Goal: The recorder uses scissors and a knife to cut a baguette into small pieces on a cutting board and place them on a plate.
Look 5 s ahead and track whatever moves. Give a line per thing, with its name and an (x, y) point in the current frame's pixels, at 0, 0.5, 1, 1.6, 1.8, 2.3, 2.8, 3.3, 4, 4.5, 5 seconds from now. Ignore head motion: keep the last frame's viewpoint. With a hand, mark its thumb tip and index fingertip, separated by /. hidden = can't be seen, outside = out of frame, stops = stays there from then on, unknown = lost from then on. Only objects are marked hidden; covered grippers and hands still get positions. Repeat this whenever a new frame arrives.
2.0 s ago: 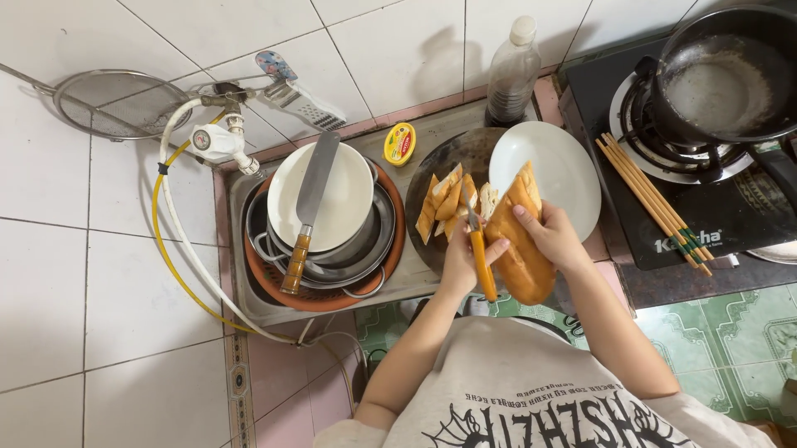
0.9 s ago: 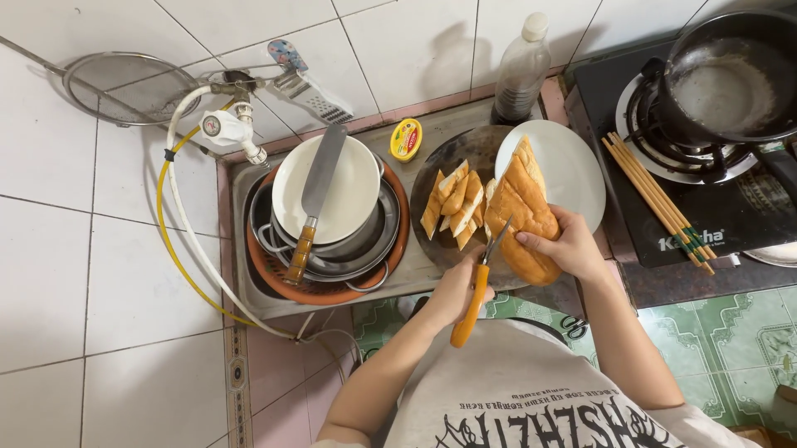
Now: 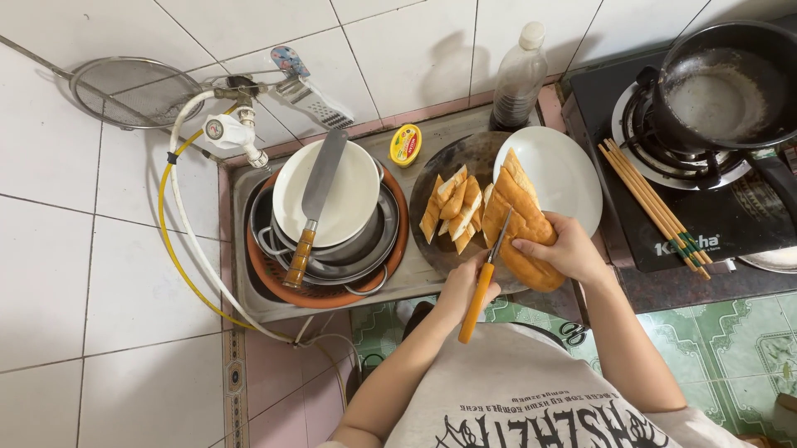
orange-handled scissors: (487, 270) (484, 267) (487, 262) (490, 256) (491, 253) (485, 249) (485, 251) (482, 242) (480, 253) (477, 268) (477, 272)
baguette: (521, 224) (521, 219) (518, 228) (522, 233) (522, 235) (525, 240) (532, 242) (538, 238) (550, 203) (534, 210) (528, 209)
left hand: (495, 285)/(493, 252) (494, 275)/(488, 257) (497, 276)/(490, 253) (502, 266)/(492, 253) (500, 266)/(490, 255) (495, 263)/(491, 242) (494, 266)/(490, 253) (492, 259)/(498, 223) (488, 271)/(496, 250) (481, 285)/(470, 233) (480, 285)/(479, 254)
right hand: (516, 245)/(524, 226) (519, 236)/(522, 221) (517, 231)/(514, 227) (516, 236)/(517, 233) (516, 237)/(518, 234) (516, 241)/(519, 236) (519, 239)/(532, 235) (525, 238)/(538, 234) (554, 200)/(549, 183) (528, 224)/(535, 188) (520, 220)/(529, 182)

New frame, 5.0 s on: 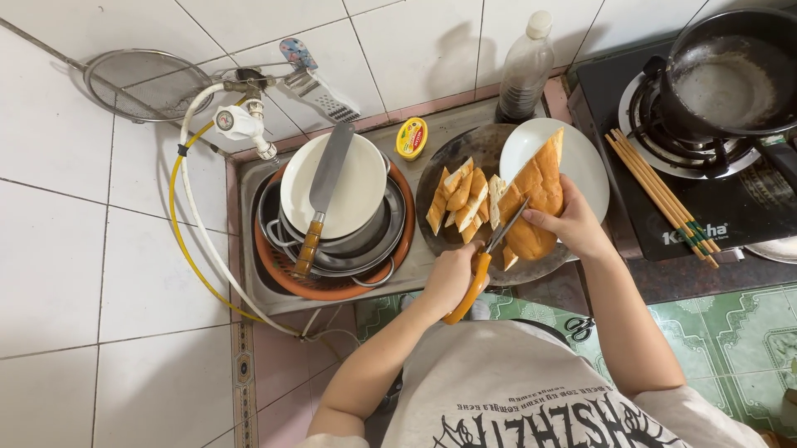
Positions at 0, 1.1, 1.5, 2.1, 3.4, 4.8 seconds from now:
orange-handled scissors: (482, 264) (491, 258) (493, 257) (497, 255) (488, 238) (491, 237)
baguette: (534, 202) (528, 202) (525, 204) (527, 211) (527, 229) (530, 227)
left hand: (485, 277)/(485, 246) (499, 263)/(494, 245) (503, 269)/(496, 231) (505, 267)/(505, 236) (500, 252)/(500, 226) (502, 261)/(497, 231)
right hand: (526, 212)/(535, 175) (530, 203)/(531, 191) (526, 207)/(530, 196) (526, 211)/(526, 203) (513, 210)/(512, 215) (514, 193)/(514, 192)

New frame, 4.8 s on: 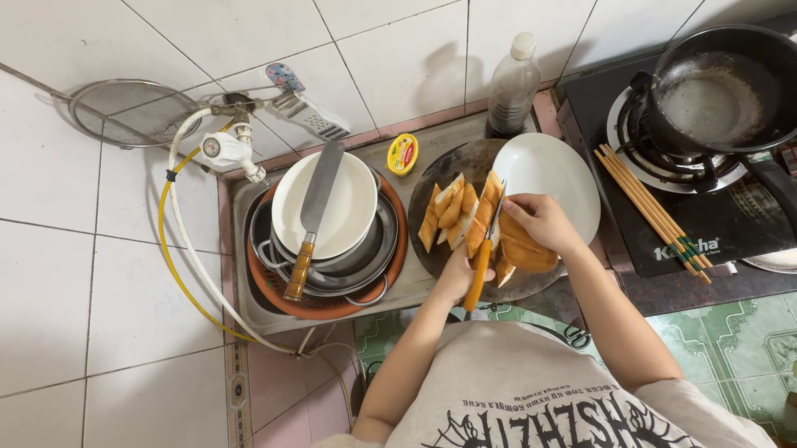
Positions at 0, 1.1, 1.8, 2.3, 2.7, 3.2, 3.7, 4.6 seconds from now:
orange-handled scissors: (484, 249) (472, 238) (465, 232) (484, 259) (490, 263) (491, 267) (484, 267) (482, 266)
baguette: (523, 238) (525, 224) (529, 186) (521, 187) (526, 193) (526, 197) (510, 213) (503, 212)
left hand: (497, 273)/(491, 242) (496, 249)/(485, 224) (478, 234)/(476, 223) (491, 278)/(480, 229) (494, 284)/(483, 234) (491, 284)/(491, 252) (489, 279)/(490, 247) (491, 280)/(484, 244)
right hand: (506, 205)/(506, 203) (528, 181)/(521, 186) (532, 208)/(527, 194) (521, 215)/(521, 195) (522, 219)/(525, 197) (520, 220)/(523, 204) (501, 235)/(507, 215) (512, 212)/(514, 202)

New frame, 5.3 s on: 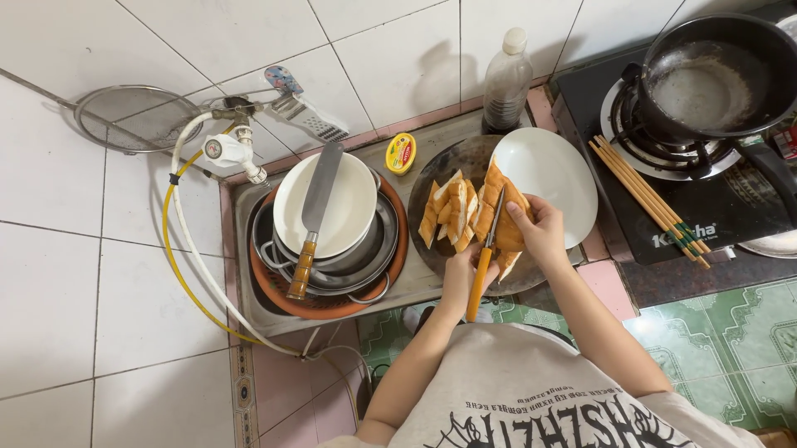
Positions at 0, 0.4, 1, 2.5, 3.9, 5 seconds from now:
orange-handled scissors: (486, 255) (482, 253) (484, 249) (488, 238) (493, 256) (488, 258)
baguette: (504, 212) (500, 220) (504, 222) (522, 212) (508, 185) (502, 199)
left hand: (495, 263)/(490, 251) (493, 265)/(488, 244) (499, 261)/(494, 246) (503, 246)/(502, 234) (505, 275)/(497, 237) (495, 265)/(494, 251)
right hand: (511, 204)/(511, 199) (500, 211)/(501, 208) (502, 210)/(502, 210) (516, 189)/(521, 195) (514, 203)/(522, 179) (506, 216)/(509, 197)

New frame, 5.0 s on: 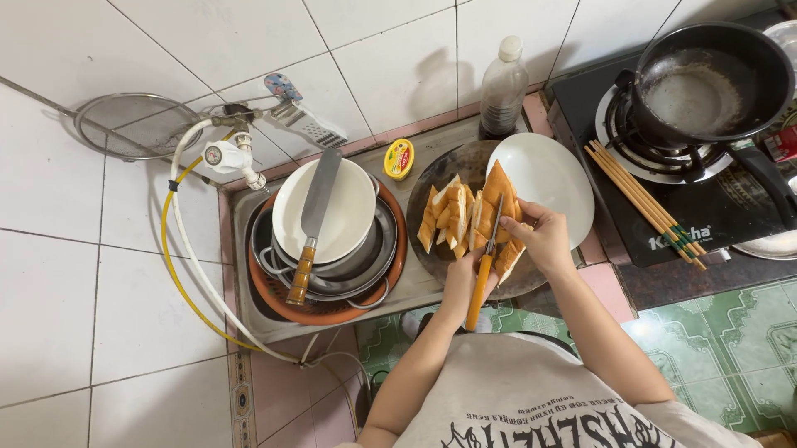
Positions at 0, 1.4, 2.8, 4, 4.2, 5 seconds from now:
orange-handled scissors: (486, 263) (490, 258) (487, 257) (484, 257) (489, 269) (281, 241)
baguette: (499, 204) (497, 210) (505, 232) (515, 233) (520, 228) (555, 202)
left hand: (493, 269)/(492, 255) (505, 270)/(503, 256) (499, 269)/(497, 257) (498, 264)/(490, 242) (506, 267)/(503, 255) (282, 252)/(264, 237)
right hand: (503, 221)/(506, 202) (505, 209)/(508, 199) (502, 217)/(503, 214) (502, 219)/(506, 215) (510, 212)/(513, 205) (554, 187)/(540, 192)

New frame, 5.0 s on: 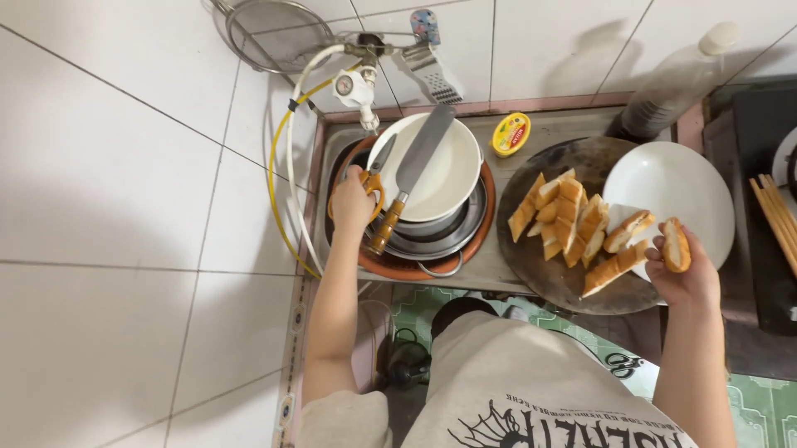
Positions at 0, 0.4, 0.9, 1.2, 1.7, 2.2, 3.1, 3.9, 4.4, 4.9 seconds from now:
baguette: (675, 245) (658, 252) (676, 298) (647, 287) (690, 265) (705, 227) (719, 222) stops
pile of bread slices: (560, 218) (560, 218) (560, 218) (560, 218) (560, 218) (560, 218) (571, 229) (654, 217) (703, 246) (697, 248)
long bread slice: (614, 269) (614, 269) (614, 269) (614, 269) (651, 276) (700, 207) (691, 203) stops
short bread slice: (629, 230) (629, 230) (629, 230) (649, 239) (684, 188) (667, 191) stops
left hand: (372, 193)/(360, 173) (379, 173)/(382, 154) (444, 185)/(446, 164) (625, 254)/(627, 247) (669, 201)/(670, 187) (674, 229)/(672, 207) (582, 236)/(553, 201) (669, 240)/(656, 193) (727, 258)/(713, 214) (699, 243)/(683, 212)
right hand: (685, 229)/(664, 228) (674, 237)/(645, 236) (693, 298)/(679, 285) (621, 287)/(651, 285) (647, 263)/(681, 261) (686, 220)/(696, 223) (575, 250)/(606, 236) (633, 249)/(654, 232) (703, 278)/(707, 273) (646, 267)/(724, 237)

